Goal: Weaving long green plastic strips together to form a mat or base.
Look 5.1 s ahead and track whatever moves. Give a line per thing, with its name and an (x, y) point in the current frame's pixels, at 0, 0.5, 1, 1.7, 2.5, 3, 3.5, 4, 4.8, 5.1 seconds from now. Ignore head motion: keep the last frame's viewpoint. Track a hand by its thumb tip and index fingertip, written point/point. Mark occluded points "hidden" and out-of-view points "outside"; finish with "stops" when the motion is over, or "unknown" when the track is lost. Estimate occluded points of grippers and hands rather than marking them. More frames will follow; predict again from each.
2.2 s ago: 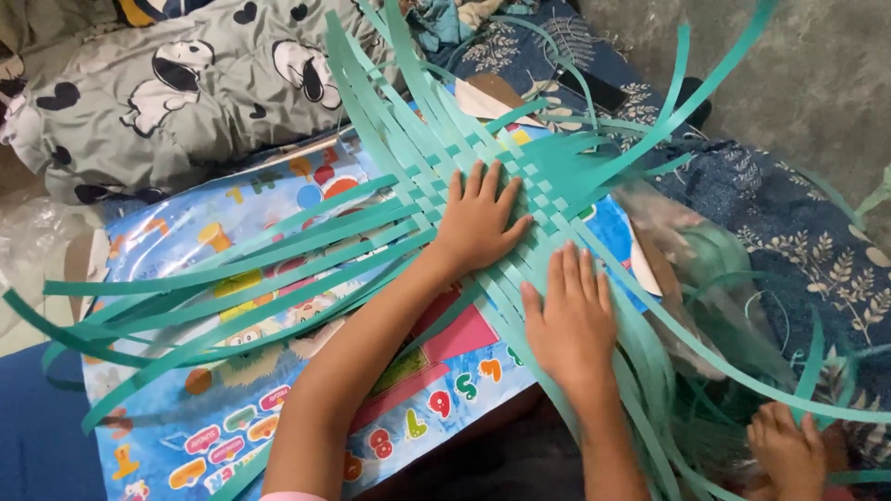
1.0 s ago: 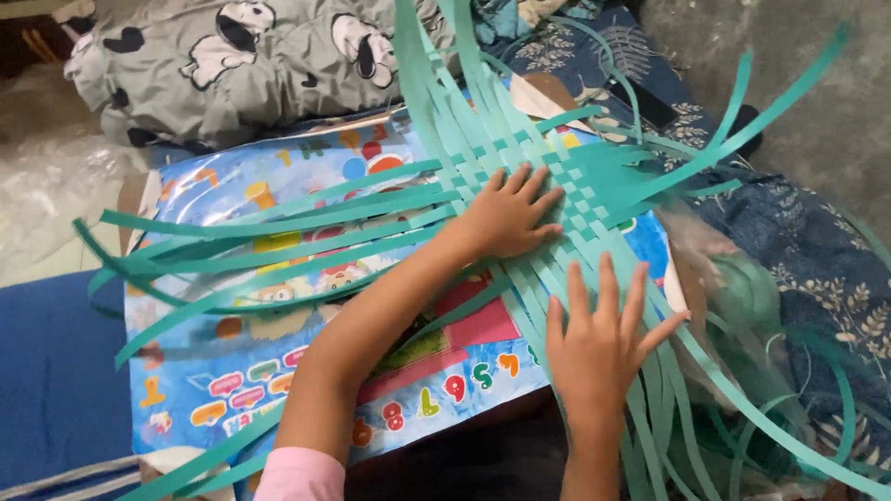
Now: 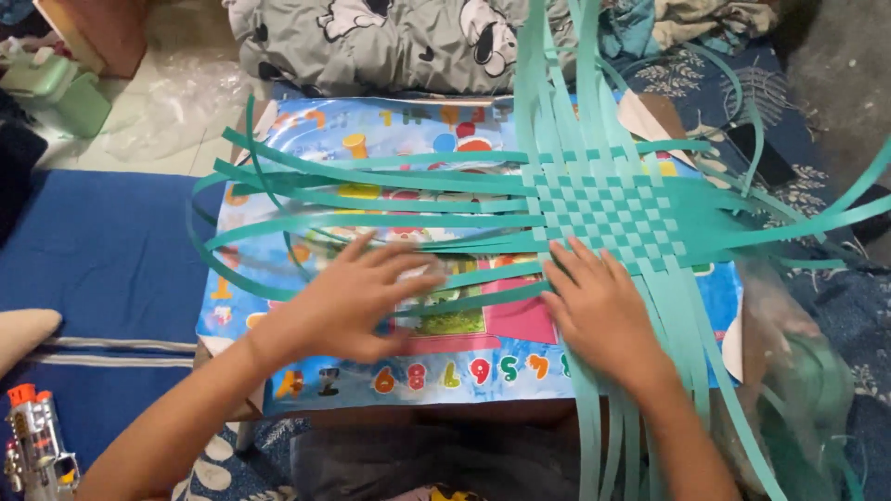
woven green strip mat: (606, 216) (617, 207) (607, 209) (610, 205) (621, 216) (617, 213) (622, 215) (614, 206) (632, 206) (632, 203)
left hand: (404, 334)/(441, 267) (499, 161)/(496, 152) (481, 165)/(508, 130) (504, 153)/(518, 136) (526, 193)/(533, 183) (534, 222)/(542, 224) (545, 216)/(540, 217) (530, 207)/(542, 211) (524, 204)/(556, 209) (526, 205)/(548, 208)
right hand: (543, 294)/(536, 260) (547, 335)/(553, 304) (541, 327)/(554, 301) (544, 319)/(568, 289) (545, 321)/(561, 286) (556, 305)/(579, 279) (591, 324)/(614, 301) outside outside (824, 497)/(834, 492)

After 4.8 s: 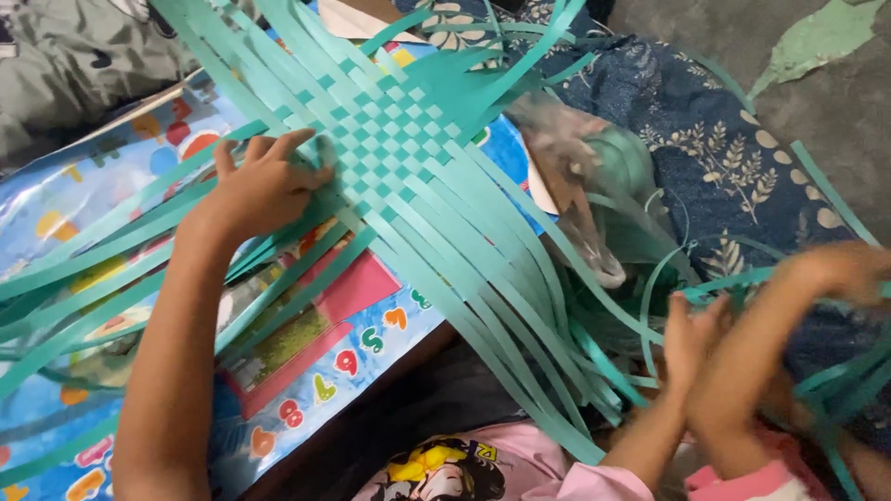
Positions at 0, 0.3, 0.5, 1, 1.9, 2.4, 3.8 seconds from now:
woven green strip mat: (383, 142) (392, 135) (390, 137) (386, 138) (371, 143) (365, 155) (399, 124)
right hand: (680, 297)/(730, 296) (669, 282)/(672, 274) (616, 258)/(613, 260) (621, 290)/(633, 251) (618, 404)/(615, 459) (551, 351)/(569, 309) (845, 281)/(834, 267)

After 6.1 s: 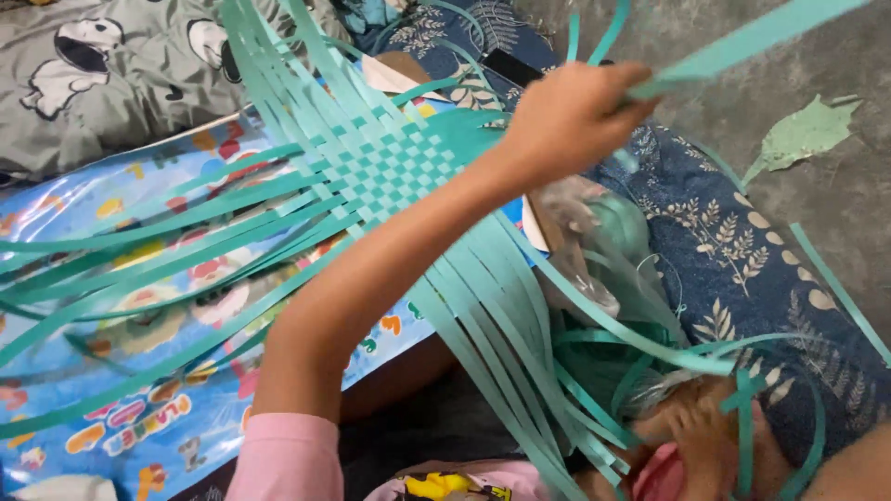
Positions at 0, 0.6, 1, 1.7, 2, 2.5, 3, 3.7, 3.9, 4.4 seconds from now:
woven green strip mat: (387, 167) (387, 167) (387, 167) (387, 167) (367, 145) (372, 104) (371, 95) (357, 100) (369, 105) (385, 101)
loose light green plastic strip: (724, 53) hidden hidden (487, 401) (382, 336) stops

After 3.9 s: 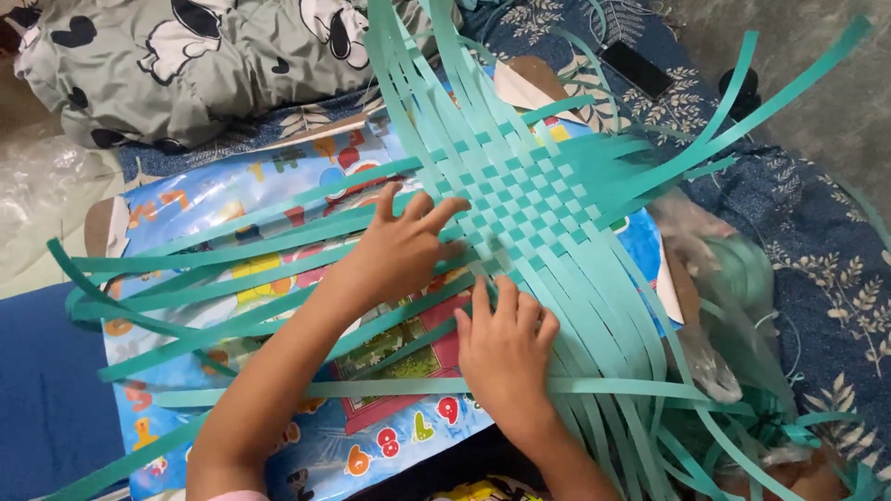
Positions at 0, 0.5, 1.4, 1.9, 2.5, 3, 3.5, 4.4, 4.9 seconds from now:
woven green strip mat: (515, 206) (524, 190) (561, 206) (589, 151) (570, 144) (555, 188) (574, 191) (580, 148) (590, 150)
left hand: (443, 254)/(449, 243) (457, 241)/(454, 246) (460, 234)/(488, 224) (509, 219)/(547, 219) (539, 204)/(553, 213) (491, 215)/(537, 221) (486, 215)/(524, 224) (502, 214)/(534, 211) (518, 197)/(542, 207)
right hand: (462, 317)/(483, 278) (460, 300)/(484, 277) (566, 265)/(569, 243) (553, 246)/(563, 232) (550, 244)/(563, 225) (551, 253)/(558, 237) (538, 252)/(551, 241) (559, 260)/(562, 237) (563, 244)/(572, 229)

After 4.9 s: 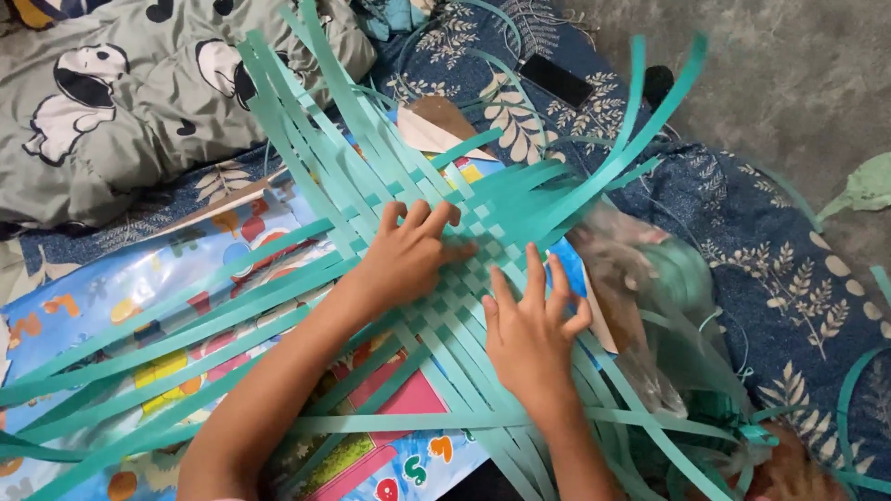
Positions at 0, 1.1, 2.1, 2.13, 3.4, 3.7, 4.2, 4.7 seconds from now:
woven green strip mat: (445, 250) (441, 249) (437, 248) (438, 248) (440, 244) (440, 244) (438, 245) (429, 260)
left hand: (437, 247)/(463, 253) (467, 270)/(466, 266) (440, 230)/(473, 223) (441, 231)/(473, 222) (450, 231)/(472, 210) (457, 237)/(477, 210) (476, 233)/(479, 215) (437, 232)/(466, 230)
right hand: (486, 294)/(496, 273) (486, 308)/(496, 286) (503, 271)/(511, 258) (503, 271)/(512, 257) (502, 287)/(518, 269) (506, 289)/(521, 267) (506, 288)/(521, 265) (500, 285)/(513, 272)

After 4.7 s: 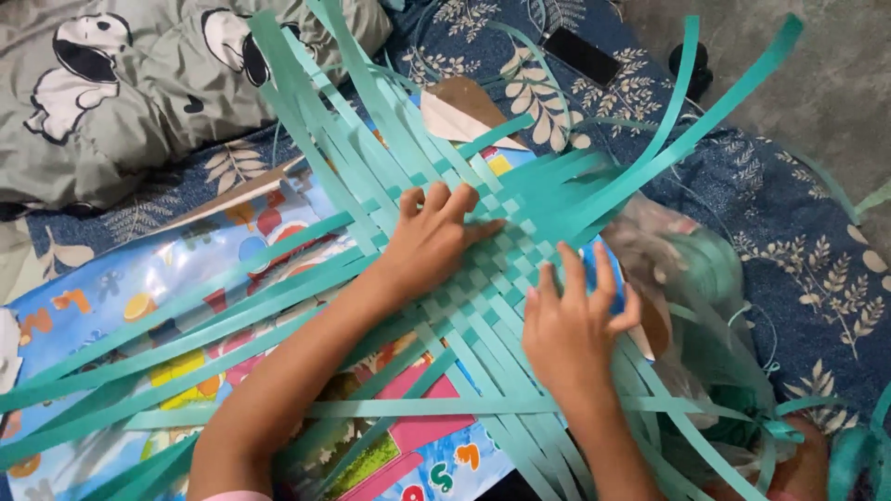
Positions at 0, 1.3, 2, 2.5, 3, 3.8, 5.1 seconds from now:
left hand: (468, 224)/(498, 222) (509, 277)/(498, 252) (498, 251)/(499, 250) (514, 275)/(504, 273) (479, 252)/(489, 251) (512, 269)/(500, 271) (463, 246)/(483, 239)
right hand: (536, 282)/(550, 268) (512, 281)/(534, 279) (521, 288)/(533, 270) (520, 274)/(539, 260) (531, 294)/(534, 276) (534, 298)/(538, 289) (530, 297)/(536, 286)

